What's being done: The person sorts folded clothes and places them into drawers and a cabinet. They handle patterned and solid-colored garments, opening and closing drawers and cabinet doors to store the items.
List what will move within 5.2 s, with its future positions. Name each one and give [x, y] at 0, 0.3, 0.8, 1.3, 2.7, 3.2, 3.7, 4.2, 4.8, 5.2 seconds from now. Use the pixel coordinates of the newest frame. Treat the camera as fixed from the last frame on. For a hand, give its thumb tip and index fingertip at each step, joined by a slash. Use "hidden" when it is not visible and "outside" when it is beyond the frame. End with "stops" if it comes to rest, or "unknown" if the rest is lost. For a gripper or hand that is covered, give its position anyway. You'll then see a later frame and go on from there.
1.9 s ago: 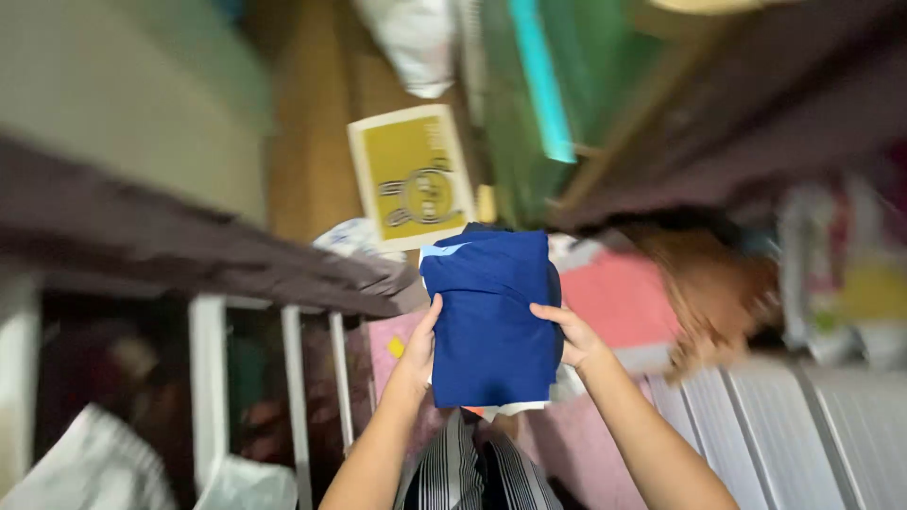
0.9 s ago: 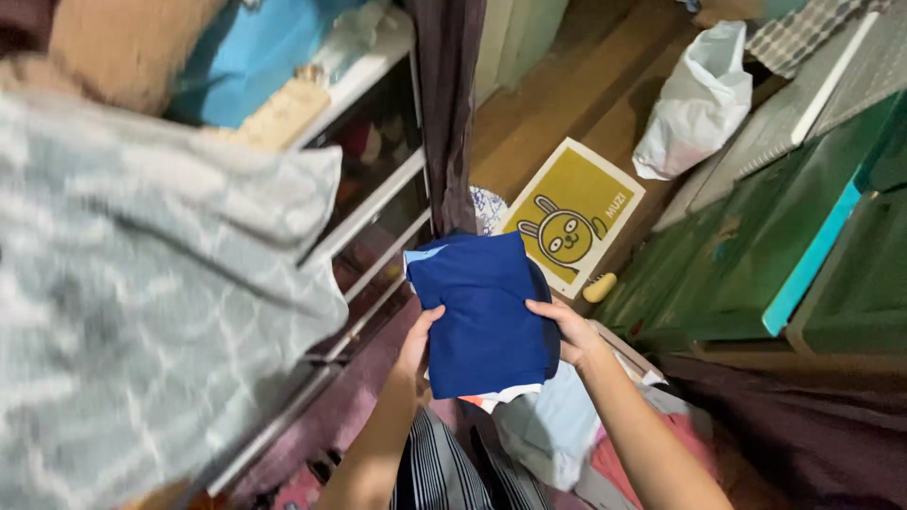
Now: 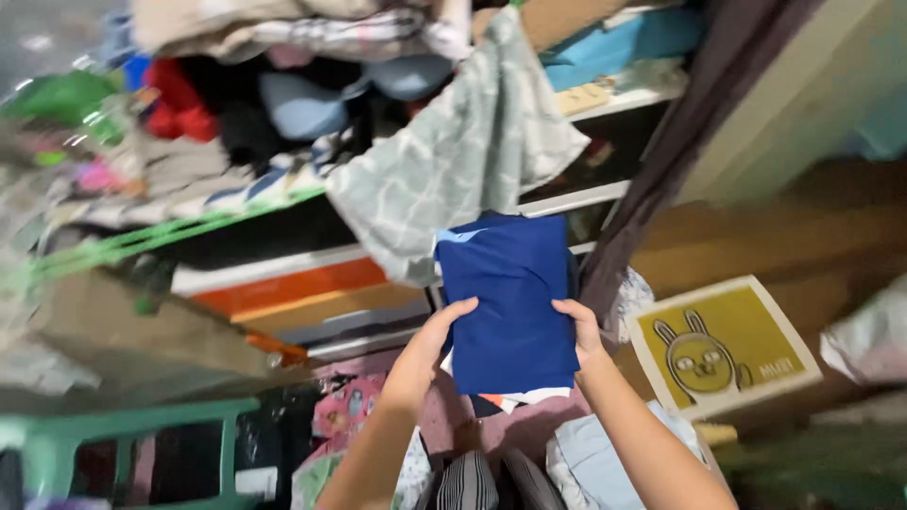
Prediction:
stack of folded clothes with navy blue top: [507, 306] [500, 323] [479, 344] [500, 317] [424, 354] [559, 380] [541, 373] [497, 335] [475, 332] [477, 331]
grey patterned towel: [453, 159] [453, 159] [453, 159] [465, 164] [237, 344] stops
left hand: [493, 295]/[477, 296] [463, 328]/[461, 311] [439, 350]/[411, 337] [360, 204]/[358, 193] [285, 376]/[307, 370] [534, 358]/[532, 358] [524, 359]/[524, 358] [476, 326]/[479, 325] [452, 326]/[461, 322] [453, 327]/[463, 323]
right hand: [549, 307]/[535, 300] [539, 309]/[526, 303] [516, 332]/[493, 330] [538, 319]/[514, 308] [466, 347]/[448, 338] [594, 387]/[575, 370] [593, 376]/[576, 366] [554, 290]/[550, 287] [543, 228]/[559, 205] [551, 193]/[555, 184]

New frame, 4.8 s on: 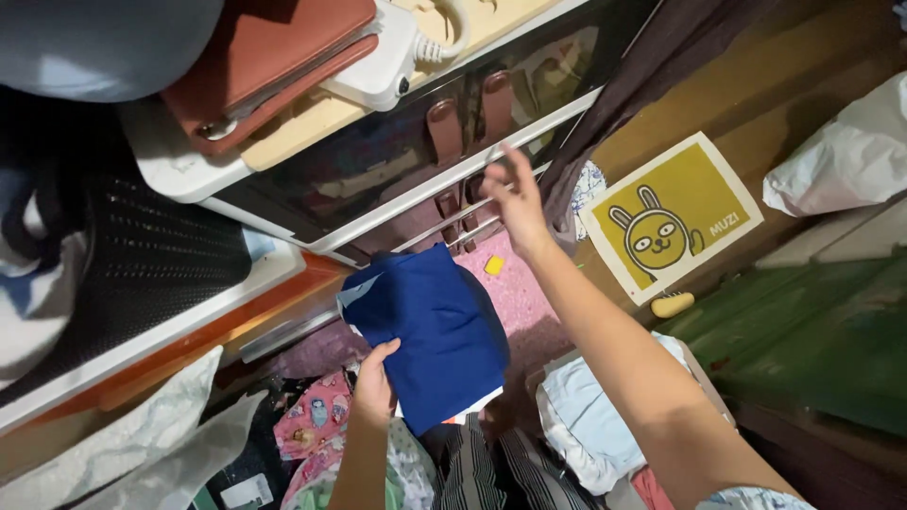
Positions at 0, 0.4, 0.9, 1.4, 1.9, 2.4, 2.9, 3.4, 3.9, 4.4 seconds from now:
stack of folded clothes with navy blue top: [428, 337] [430, 336] [443, 356] [468, 340] [542, 303] [492, 340] [412, 394] [410, 385] [429, 375] [436, 392]
tinted cabinet door with strap handle: [541, 79] [550, 68] [559, 60] [616, 78] [678, 116] [678, 116] [593, 108] [549, 65] stops
left hand: [398, 343]/[407, 325] [399, 344]/[410, 328] [410, 363]/[417, 342] [436, 346]/[442, 324] [517, 298]/[518, 280] [461, 345]/[458, 326] [385, 415]/[380, 385] [381, 401]/[386, 379] [399, 388]/[407, 366] [409, 409]/[410, 399]
right hand: [486, 188]/[501, 145] [490, 143]/[493, 123] [502, 123]/[499, 123] [590, 172]/[586, 171] [739, 198]/[719, 177] [631, 234]/[636, 227] [550, 233]/[602, 192] [471, 192]/[480, 146] [465, 231]/[460, 205] [467, 238]/[469, 230]

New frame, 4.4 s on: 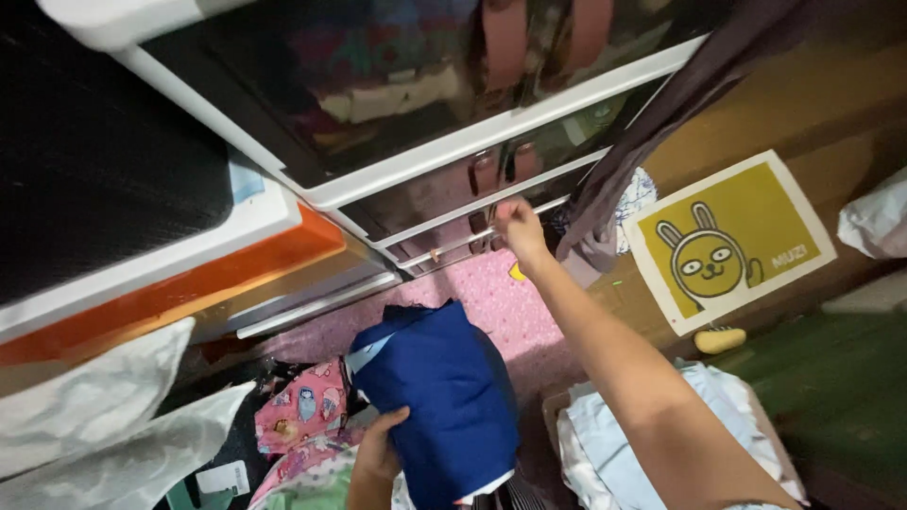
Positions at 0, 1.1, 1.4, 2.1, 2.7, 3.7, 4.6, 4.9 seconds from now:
stack of folded clothes with navy blue top: [439, 401] [410, 324] [398, 326] [363, 334] [396, 323] [410, 321] [479, 345] [493, 340]
tinted cabinet door with strap handle: [429, 242] [434, 255] [439, 264] [441, 260] [441, 252] [451, 276] stops
tinted cabinet door with strap handle: [422, 198] [422, 198] [422, 198] [422, 198] [422, 198] [422, 198] [398, 262] [380, 281]
left hand: [404, 416]/[407, 405] [382, 329]/[392, 321] [368, 335]/[376, 326] [334, 351]/[342, 339] [367, 336]/[372, 321] [380, 330]/[389, 318] [449, 349]/[463, 343] [460, 327]/[467, 310]
right hand: [498, 224]/[502, 214] [480, 226]/[484, 225] [479, 249]/[486, 246] [486, 247]/[489, 239] [480, 210]/[490, 225] [487, 203]/[492, 186] [460, 344]/[446, 344] [432, 358]/[408, 367]

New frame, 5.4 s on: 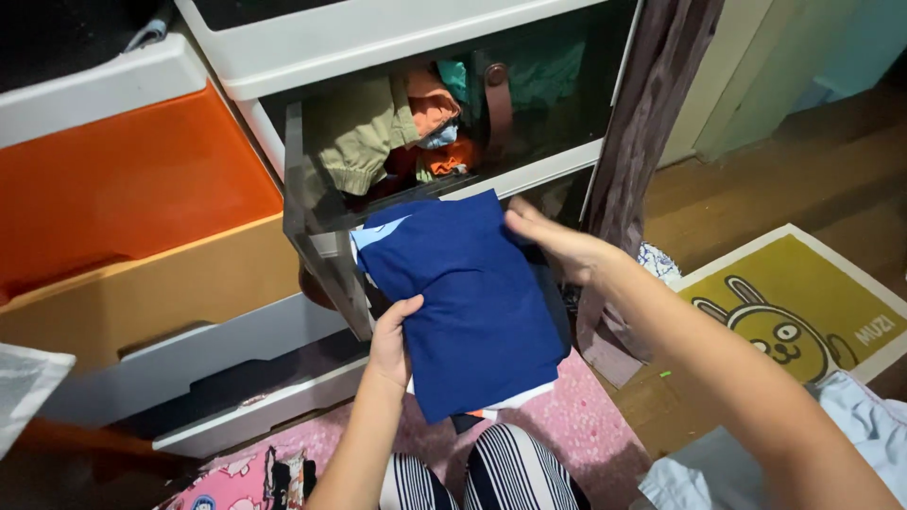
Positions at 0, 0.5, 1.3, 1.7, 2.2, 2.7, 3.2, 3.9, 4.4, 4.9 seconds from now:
stack of folded clothes with navy blue top: [465, 305] [449, 230] [402, 175] [402, 164] [399, 158] [400, 152] [390, 142] [388, 145] [399, 141] [406, 135]
left hand: [422, 299]/[434, 287] [374, 208]/[414, 191] [362, 159]/[376, 145] [346, 176]/[349, 152] [429, 234]/[426, 218] [417, 218]/[420, 214] [421, 200]/[409, 206] [410, 209]/[407, 197] [407, 206]/[408, 189] [398, 199]/[405, 193]
right hand: [509, 210]/[516, 199] [483, 134]/[465, 146] [402, 175]/[399, 143] [378, 172]/[374, 120] [362, 152]/[373, 93] [356, 126]/[386, 107] [367, 133]/[376, 103] [351, 140]/[378, 92] [443, 143]/[415, 128] [434, 201]/[460, 193]

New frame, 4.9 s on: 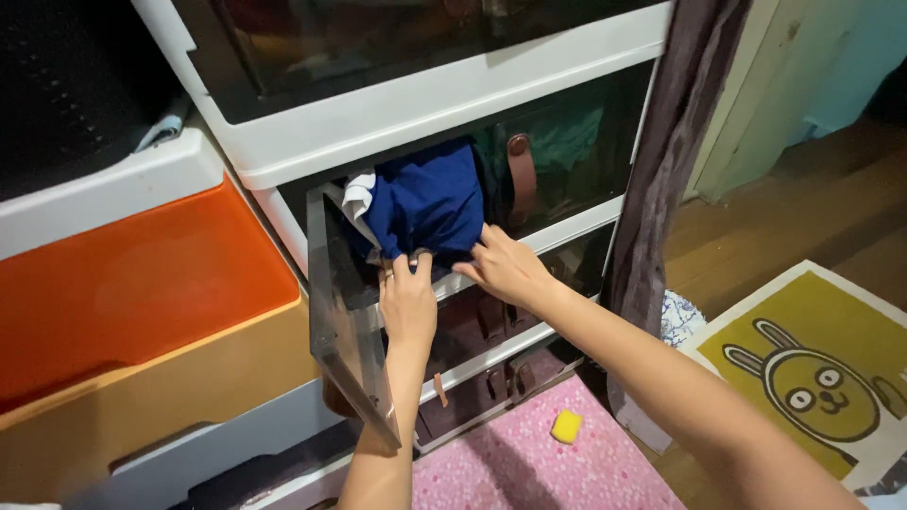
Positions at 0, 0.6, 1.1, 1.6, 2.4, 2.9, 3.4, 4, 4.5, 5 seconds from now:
stack of folded clothes with navy blue top: [422, 203] [425, 202] [408, 206] [415, 214] [423, 207] [419, 204] [411, 213] [400, 220] [409, 219] hidden
tinted cabinet door with strap handle: [346, 315] [346, 315] [346, 315] [346, 315] [346, 315] [346, 315] [346, 315] [332, 324] [421, 233] [414, 214]
left hand: [417, 268]/[424, 260] [441, 276]/[428, 265] [419, 277]/[414, 278] [434, 308]/[425, 303] [445, 307]/[430, 277] [439, 282]/[421, 271] [436, 292]/[430, 276] [388, 418]/[376, 403] [468, 324]/[484, 286] [460, 283]/[468, 247]
right hand: [455, 268]/[480, 257] [409, 269]/[386, 227] [369, 249]/[365, 201] [394, 243]/[375, 204] [363, 236]/[357, 194] [328, 215]/[343, 201] [457, 267]/[472, 214] [465, 225]/[469, 197] [565, 199]/[568, 163] [495, 215]/[501, 130]

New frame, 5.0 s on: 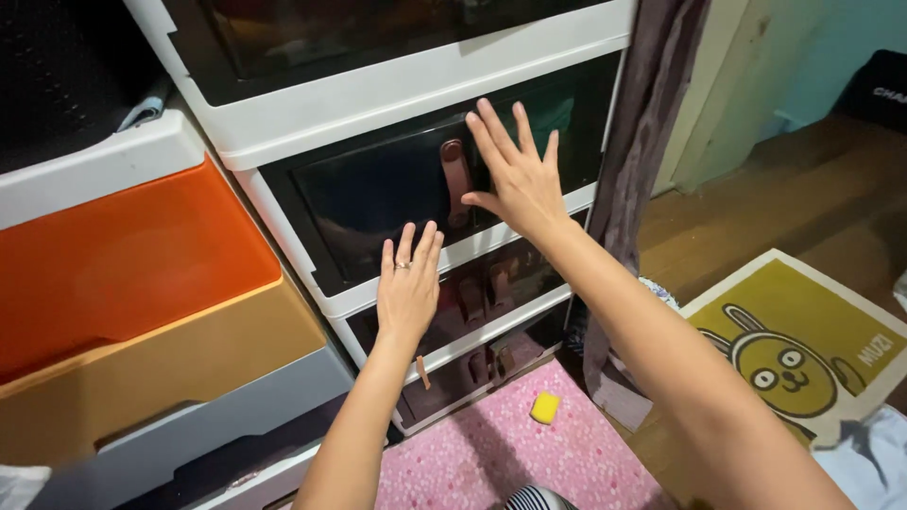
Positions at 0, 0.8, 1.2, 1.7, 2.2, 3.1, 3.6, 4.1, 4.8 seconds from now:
tinted cabinet door with strap handle: [385, 198] [402, 216] [402, 216] [402, 216] [402, 216] hidden hidden hidden hidden
left hand: [433, 267]/[440, 231] [468, 282]/[450, 233] [571, 270]/[533, 215] unknown
right hand: [465, 200]/[468, 117] [455, 194]/[462, 120] outside unknown

